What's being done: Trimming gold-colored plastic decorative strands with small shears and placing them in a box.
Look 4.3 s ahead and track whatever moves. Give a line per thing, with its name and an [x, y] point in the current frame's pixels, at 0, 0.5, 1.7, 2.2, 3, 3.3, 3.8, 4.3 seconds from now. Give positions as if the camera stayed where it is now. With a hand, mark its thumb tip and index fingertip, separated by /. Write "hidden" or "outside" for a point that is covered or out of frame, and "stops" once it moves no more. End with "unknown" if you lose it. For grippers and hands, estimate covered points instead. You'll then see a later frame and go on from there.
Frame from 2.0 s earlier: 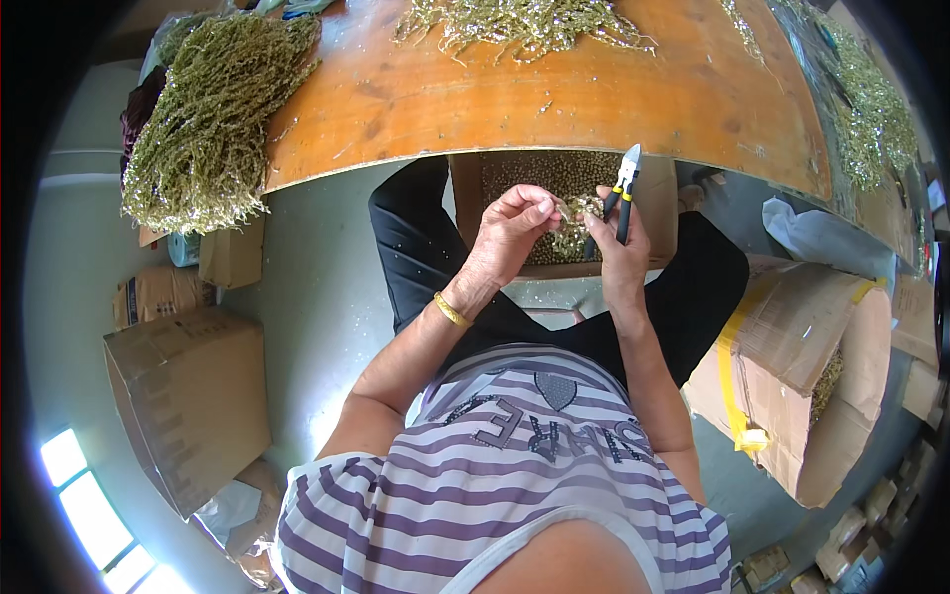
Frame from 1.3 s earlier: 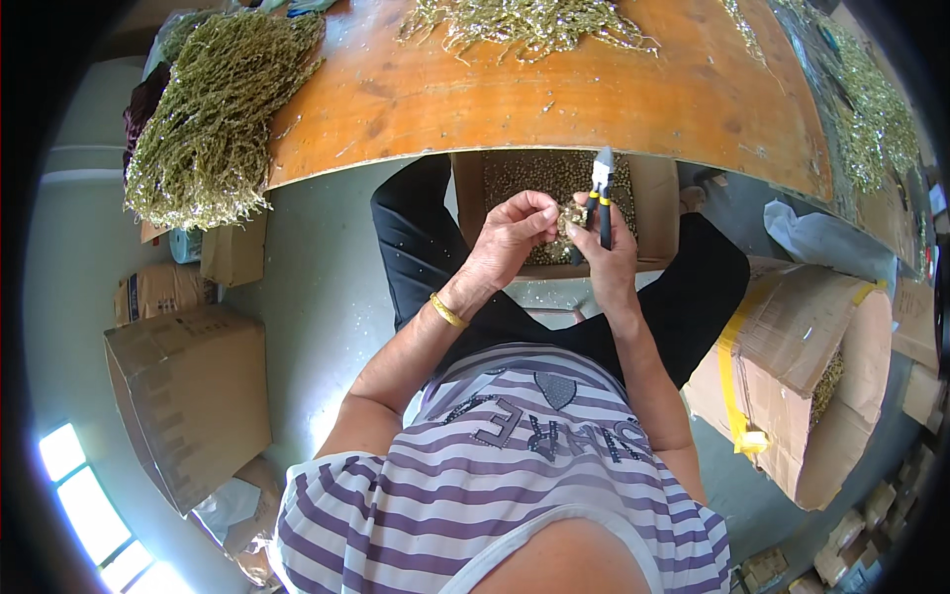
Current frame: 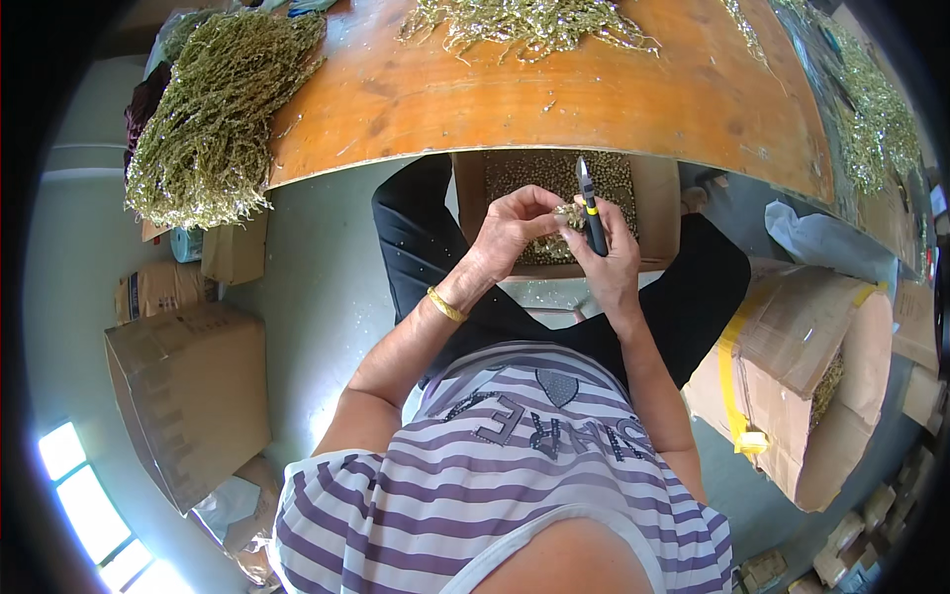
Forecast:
black and yellow handled shears: [589, 198] [595, 189] [665, 216] [601, 252] [708, 91] stops
gold beaded strand: [568, 218] [570, 216] [572, 216] [504, 242] [586, 211] [625, 261] [674, 279] [654, 233]
left hand: [561, 219]/[561, 209] [563, 223]/[564, 211] [517, 210]/[515, 235] [509, 203]/[534, 229] [592, 224]/[605, 234] [607, 301]/[600, 311] [540, 293]/[540, 296] [540, 199]/[557, 200]
right hand: [571, 231]/[582, 202] [581, 225]/[583, 201] [646, 220]/[647, 209] [603, 253]/[591, 253] [629, 199]/[624, 209] [649, 198]/[631, 193] [753, 237]/[730, 223] [781, 245]/[775, 237]

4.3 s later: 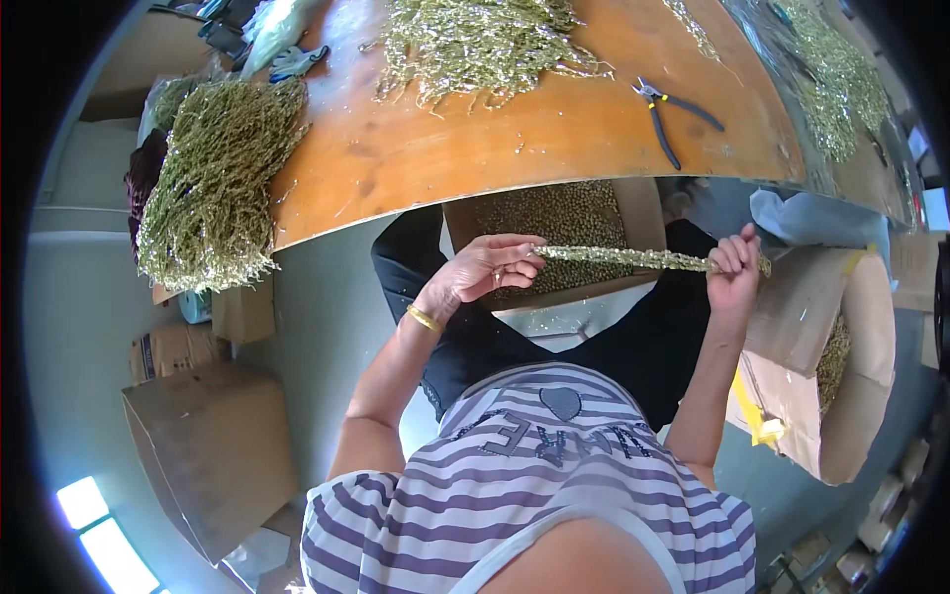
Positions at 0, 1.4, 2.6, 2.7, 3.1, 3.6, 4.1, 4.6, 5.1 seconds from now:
black and yellow handled shears: [661, 104] [661, 104] [589, 280] [579, 289] [599, 280] [598, 283] [610, 267] [590, 274] [561, 278]
gold beaded strand: [631, 258] [661, 28] stops
gold beaded strand: hidden hidden hidden hidden [503, 16] [233, 23] [534, 289] [550, 268] [506, 295]
left hand: [525, 244]/[542, 240] [587, 243]/[599, 227] [510, 188]/[526, 168] [515, 152]/[529, 133] [515, 44]/[522, 36] [168, 54]/[175, 46] [537, 241]/[551, 230] [548, 261]/[561, 254] [531, 262]/[537, 269]
right hand: [758, 239]/[751, 234] [678, 195]/[709, 167] [584, 310]/[585, 285] [580, 315]/[581, 291] [586, 299]/[587, 302] [588, 301]/[589, 294] [612, 301]/[623, 259] [600, 307]/[613, 263] [572, 297]/[574, 277]

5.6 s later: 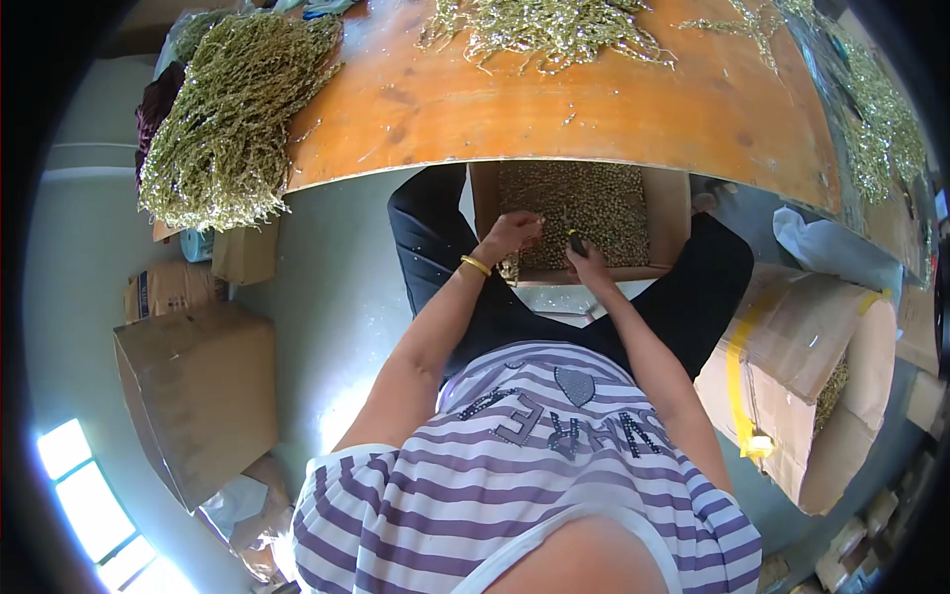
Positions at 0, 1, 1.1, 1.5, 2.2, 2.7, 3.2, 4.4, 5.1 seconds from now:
black and yellow handled shears: [577, 245] [609, 201] [597, 206] [612, 199] [603, 201] [601, 207] [603, 204] [597, 202] [630, 191]
gold beaded strand: [514, 261] [550, 250] [562, 243] [569, 246] [577, 234] [568, 258] [578, 255] [556, 258] [572, 250]
left hand: [540, 226]/[540, 225] [555, 238]/[556, 230] [557, 234]/[559, 225] [561, 227]/[563, 219] [569, 243]/[562, 235] [568, 245]/[564, 243] [566, 243]/[565, 236] [566, 239]/[569, 234] [577, 232]/[580, 224]
right hand: [565, 246]/[569, 253] [582, 223]/[590, 218] [580, 230]/[590, 223] [583, 238]/[590, 213] [582, 237]/[588, 214] [583, 244]/[588, 222] [590, 246]/[587, 225] [580, 245]/[585, 220] [598, 227]/[603, 203]

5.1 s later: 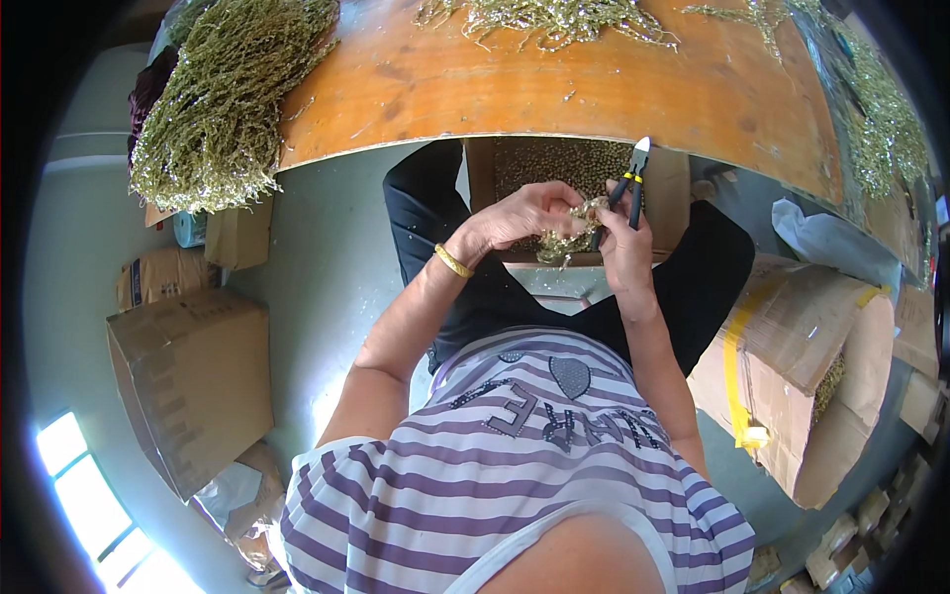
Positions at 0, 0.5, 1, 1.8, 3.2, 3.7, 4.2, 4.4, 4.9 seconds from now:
black and yellow handled shears: [632, 174] [619, 182] [643, 190] [686, 196] [700, 202] [670, 225] [703, 228] [718, 250] [624, 222]
gold beaded strand: [572, 232] [577, 222] [603, 212] [612, 222] [647, 193] [638, 234] [643, 209] [596, 195] [575, 190]
left hand: [577, 213]/[581, 206] [586, 197]/[586, 195] [573, 169]/[589, 187] [582, 200]/[596, 215] [580, 168]/[611, 185] [611, 216]/[619, 239] [594, 182]/[621, 202] [592, 166]/[621, 185] [564, 144]/[597, 154]
right hand: [599, 209]/[604, 185] [585, 217]/[598, 199] [630, 223]/[621, 200] [655, 217]/[660, 194] [681, 248]/[669, 236] [666, 268]/[653, 261] [678, 253]/[675, 229] [670, 254]/[683, 234] [585, 257]/[595, 228]

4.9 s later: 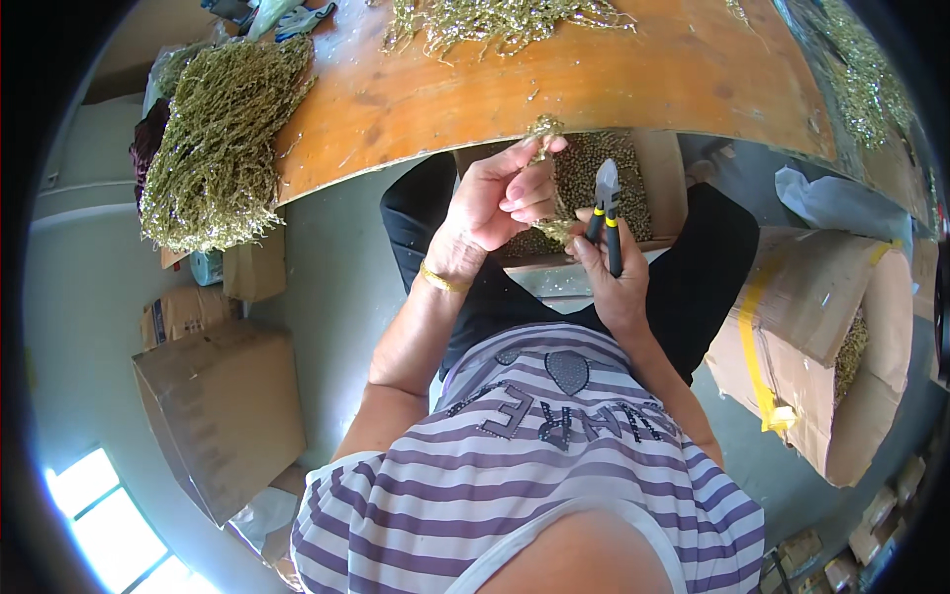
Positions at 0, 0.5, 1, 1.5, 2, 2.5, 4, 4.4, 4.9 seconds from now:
black and yellow handled shears: [606, 211] [618, 218] [602, 211] [601, 204] [636, 187] [635, 186] [636, 188] [641, 187] [656, 180]
gold beaded strand: [549, 186] [559, 208] [563, 193] [549, 190] [573, 181] [564, 187] [565, 201] stops
left hand: [530, 142]/[563, 147] [547, 161]/[575, 165] [548, 149]/[577, 148] [536, 156]/[560, 150] [579, 210]/[579, 181] [588, 217]/[587, 200] [573, 190]/[571, 183] [569, 192]/[572, 191] [548, 187]/[550, 184]
right hand: [571, 250]/[577, 220] [588, 267]/[590, 232] [571, 258]/[579, 223] [569, 241]/[584, 212] [603, 218]/[611, 194] [599, 219]/[614, 192] [596, 228]/[602, 197] [605, 223]/[610, 194] [622, 213]/[629, 186]

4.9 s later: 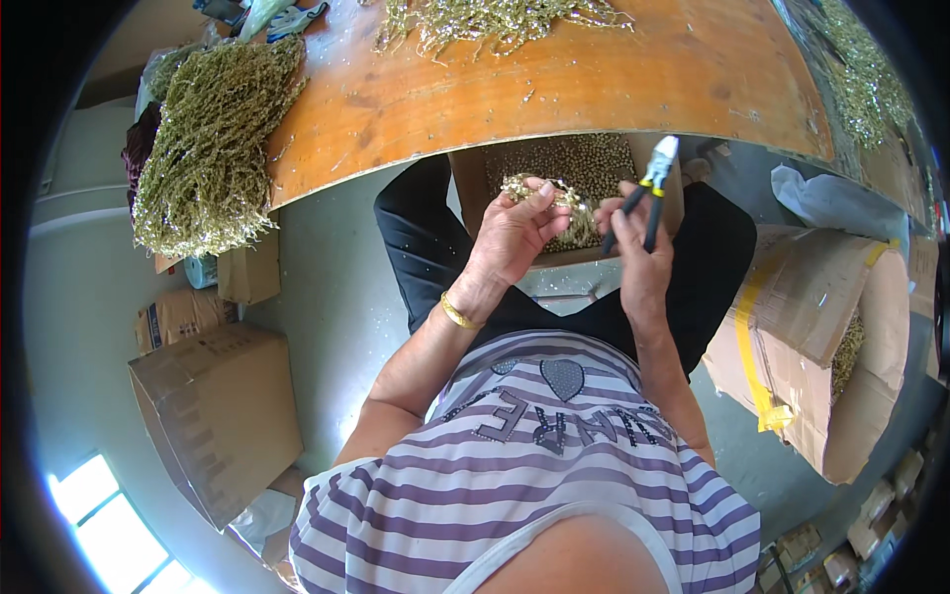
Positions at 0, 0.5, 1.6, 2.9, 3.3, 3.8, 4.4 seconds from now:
black and yellow handled shears: [653, 183] [609, 239] [644, 178] [585, 255] [572, 268] [602, 216] [617, 202]
gold beaded strand: [558, 203] [537, 185] [537, 199] [528, 193] [532, 194] [542, 205] [549, 209]
left hand: [544, 190]/[545, 187] [536, 187]/[538, 179] [552, 199]/[550, 193] [554, 187]/[553, 193] [540, 181]/[544, 188] [551, 194]/[557, 206] [558, 197]/[559, 205]
right hand: [619, 216]/[626, 188] [591, 281]/[596, 244] [606, 213]/[615, 186] [589, 291]/[590, 267] [576, 310]/[571, 289] [573, 253]/[591, 214] [593, 235]/[599, 207]

